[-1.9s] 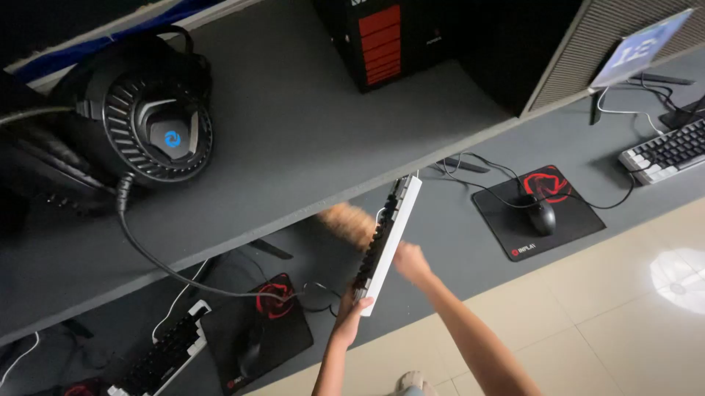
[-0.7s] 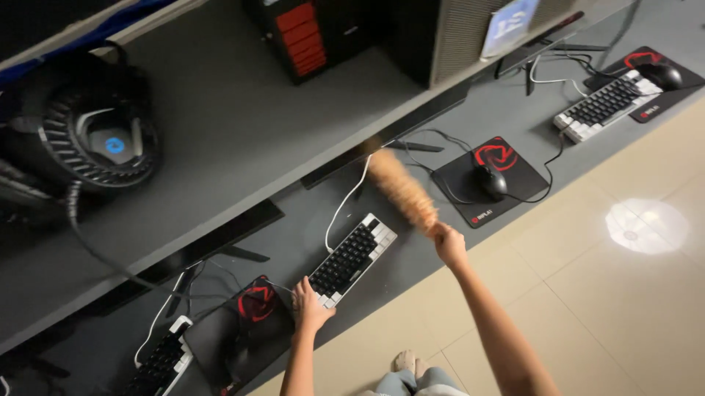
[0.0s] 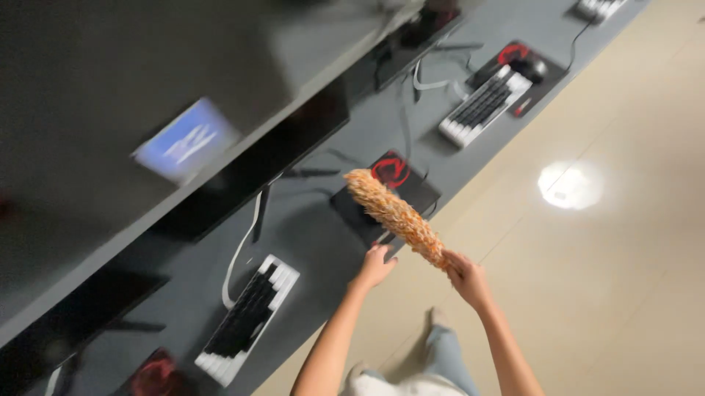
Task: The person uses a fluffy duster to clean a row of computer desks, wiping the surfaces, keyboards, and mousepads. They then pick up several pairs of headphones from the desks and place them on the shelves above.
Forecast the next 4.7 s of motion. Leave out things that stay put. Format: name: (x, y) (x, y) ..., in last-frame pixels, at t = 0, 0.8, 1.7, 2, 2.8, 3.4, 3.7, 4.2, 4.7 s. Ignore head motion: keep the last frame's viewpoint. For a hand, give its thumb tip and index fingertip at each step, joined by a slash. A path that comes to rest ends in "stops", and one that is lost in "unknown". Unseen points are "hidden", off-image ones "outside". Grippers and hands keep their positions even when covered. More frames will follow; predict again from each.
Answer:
orange fluffy duster: (397, 218) (426, 196) (451, 159) (461, 176) (353, 221) (311, 194) (327, 176) (342, 165) (377, 154)
black wired mouse: (375, 200) (380, 194) (371, 220) (365, 218) (287, 236) (277, 257) (289, 267) (314, 267) (331, 247)
black mousepad with red logo: (386, 201) (386, 201) (386, 201) (386, 201) (310, 222) (293, 246) (318, 247) (336, 242) (336, 245)
left hand: (396, 258)/(392, 246) (389, 208)/(355, 187) (384, 228)/(354, 229) (381, 224)/(354, 226) (283, 242)/(279, 229) (277, 264)/(275, 260) (303, 272)/(298, 266) (334, 276)/(300, 266) (343, 257)/(314, 248)
right hand: (449, 265)/(442, 249) (498, 226)/(482, 214) (488, 206)/(483, 194) (504, 222)/(498, 212) (406, 249)/(398, 243) (336, 227)/(329, 224) (352, 209)/(344, 205) (369, 189)/(362, 188) (403, 198)/(400, 192)

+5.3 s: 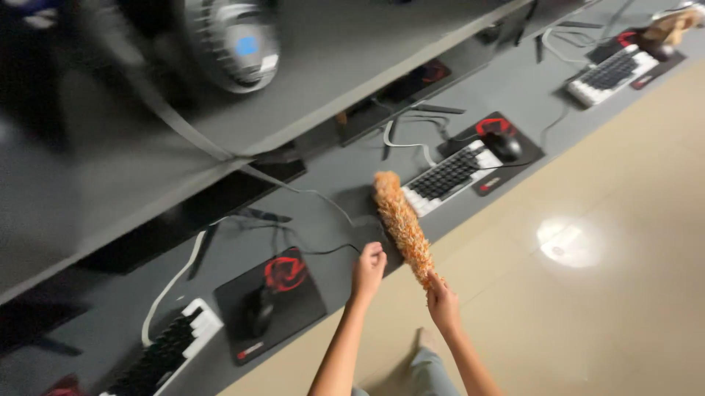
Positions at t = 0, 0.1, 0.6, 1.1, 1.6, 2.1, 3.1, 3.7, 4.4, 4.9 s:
orange fluffy duster: (404, 229) (411, 228) (440, 219) (514, 207) (495, 225) (406, 219) (373, 158) (410, 144) (452, 160) (502, 192)
black and white keyboard: (452, 177) (452, 177) (452, 177) (448, 183) (446, 173) (428, 170) (397, 190) (398, 195) (387, 206) (390, 209)
left hand: (385, 257)/(382, 251) (392, 243)/(380, 238) (427, 233)/(408, 218) (434, 218)/(406, 182) (433, 206)/(408, 194) (418, 219)/(388, 201) (389, 238)/(362, 218) (393, 238)/(365, 223) (386, 244)/(350, 224) (452, 199)/(450, 195)
right hand: (432, 290)/(428, 274) (459, 286)/(455, 268) (504, 259)/(496, 243) (543, 273)/(543, 259) (528, 282)/(521, 274) (452, 257)/(443, 242) (408, 187)/(407, 186) (454, 180)/(453, 177) (484, 208)/(481, 197) (563, 231)/(551, 219)

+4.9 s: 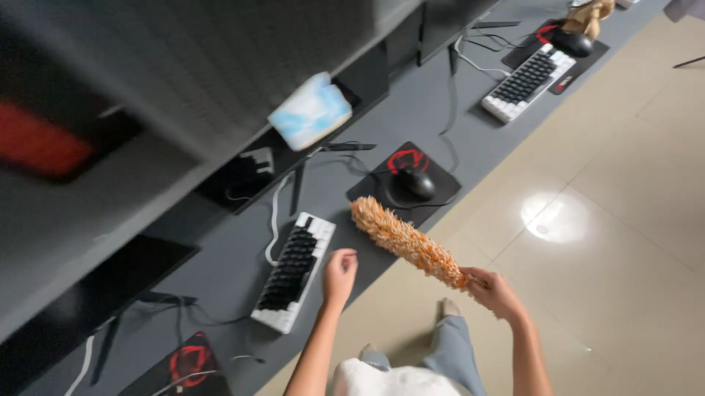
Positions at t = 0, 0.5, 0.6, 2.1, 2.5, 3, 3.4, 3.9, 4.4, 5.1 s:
orange fluffy duster: (408, 242) (537, 192) (521, 176) (416, 212) (485, 157) (415, 246) (357, 201) (340, 200) (366, 156) (398, 170)
black wired mouse: (415, 183) (417, 181) (415, 185) (371, 227) (386, 225) (344, 202) (338, 237) (349, 234) (361, 223) (366, 236)
black mousepad with red logo: (404, 190) (404, 190) (404, 190) (404, 190) (404, 190) (356, 185) (356, 211) (363, 217) (380, 194) (387, 213)
left hand: (354, 258)/(352, 253) (454, 193)/(434, 173) (439, 192)/(409, 178) (386, 221)/(373, 225) (399, 218)/(377, 222) (350, 201)/(336, 180) (345, 242)/(328, 219) (356, 237)/(338, 213) (375, 225)/(362, 213) (390, 238)/(360, 226)
right hand: (470, 283)/(460, 268) (627, 232)/(609, 222) (604, 218)/(589, 206) (480, 229)/(467, 220) (526, 203)/(521, 192) (468, 247)/(455, 241) (414, 219)/(407, 216) (383, 216)/(382, 215) (403, 171)/(403, 168) (460, 190)/(454, 180)

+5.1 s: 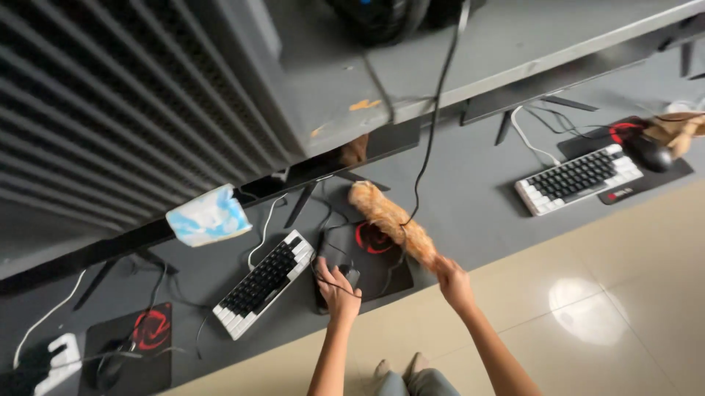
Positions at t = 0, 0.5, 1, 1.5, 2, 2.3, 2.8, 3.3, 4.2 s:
orange fluffy duster: (393, 223) (456, 219) (494, 148) (542, 193) (621, 199) (670, 214) (563, 254) (524, 161) (581, 148)
black and white keyboard: (578, 179) (578, 179) (578, 179) (578, 179) (568, 184) (571, 184) (571, 165) (555, 166) (503, 191)
left hand: (359, 288)/(334, 265) (377, 277)/(357, 251) (469, 240)/(469, 238) (520, 231)/(501, 210) (558, 216)/(526, 177) (555, 217)/(525, 177) (570, 206)/(531, 191) (558, 216)/(521, 194) (495, 226)/(466, 193)
right hand: (447, 267)/(445, 255) (483, 280)/(480, 268) (499, 186)/(500, 185) (605, 248)/(600, 232) (672, 269)/(669, 253) outside/(702, 275) (635, 293)/(624, 277) (583, 203)/(580, 196) (604, 184)/(605, 172)

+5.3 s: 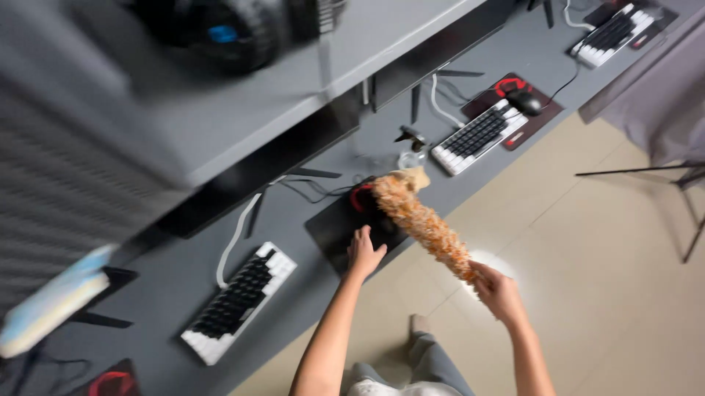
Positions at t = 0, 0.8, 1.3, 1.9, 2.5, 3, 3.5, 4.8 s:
orange fluffy duster: (424, 225) (383, 237) (370, 230) (371, 223) (328, 194) (333, 206) (352, 175) (481, 135)
black wired mouse: (386, 220) (334, 237) (332, 245) (307, 214) (270, 243) (288, 232) (316, 259) (318, 259)
black mousepad with red logo: (355, 228) (355, 228) (355, 228) (335, 213) (300, 241) (310, 220) (328, 244) (325, 250)
tan cleaning cloth: (411, 178) (411, 178) (411, 178) (411, 178) (411, 178) (411, 178) (411, 178) (430, 177)
left hand: (386, 247)/(370, 227) (351, 245)/(326, 244) (347, 250)/(333, 259) (305, 223)/(315, 211) (267, 255)/(274, 235) (284, 248)/(295, 227) (334, 270)/(303, 262) (428, 176)/(421, 164)
right hand: (480, 281)/(474, 262) (453, 259)/(439, 245) (427, 260)/(416, 249) (428, 262)/(421, 246) (354, 228)/(346, 221) (354, 217)/(351, 212) (369, 204)/(366, 194) (562, 160)/(546, 145)

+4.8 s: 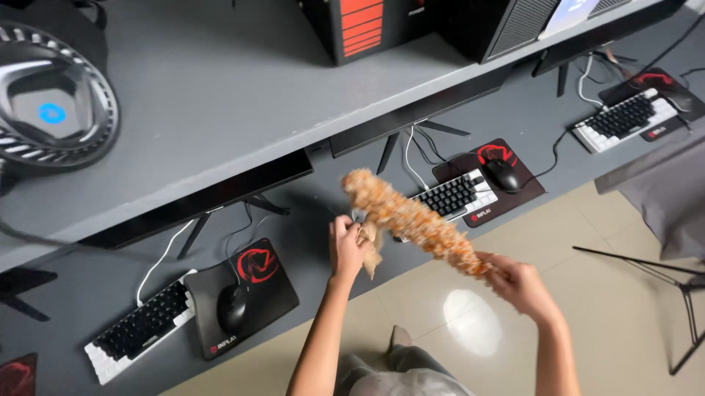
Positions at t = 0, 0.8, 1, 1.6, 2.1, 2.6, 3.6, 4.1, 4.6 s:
orange fluffy duster: (414, 222) (472, 191) (469, 196) (435, 198) (360, 194) (290, 212) (372, 212) (503, 208) (521, 208)
tan cleaning cloth: (369, 244) (407, 208) (408, 207) (390, 217) (316, 243) (314, 253) (332, 273) stops
clear spray bottle with black trigger: (355, 220) (400, 180) (400, 177) (366, 192) (282, 250) (284, 246) (297, 255) stops
left hand: (366, 243)/(361, 229) (407, 202)/(404, 193) (407, 200)/(405, 190) (375, 214)/(375, 209) (308, 260)/(301, 250) (312, 262)/(300, 252) (338, 289)/(333, 272) (432, 236)/(412, 196) (447, 238)/(417, 209)
right hand: (489, 275)/(478, 252) (519, 249)/(512, 233) (519, 256)/(509, 240) (476, 251)/(470, 238) (381, 241)/(382, 227) (335, 242)/(334, 239) (408, 266)/(405, 249) (532, 276)/(529, 267) (572, 268)/(564, 256)

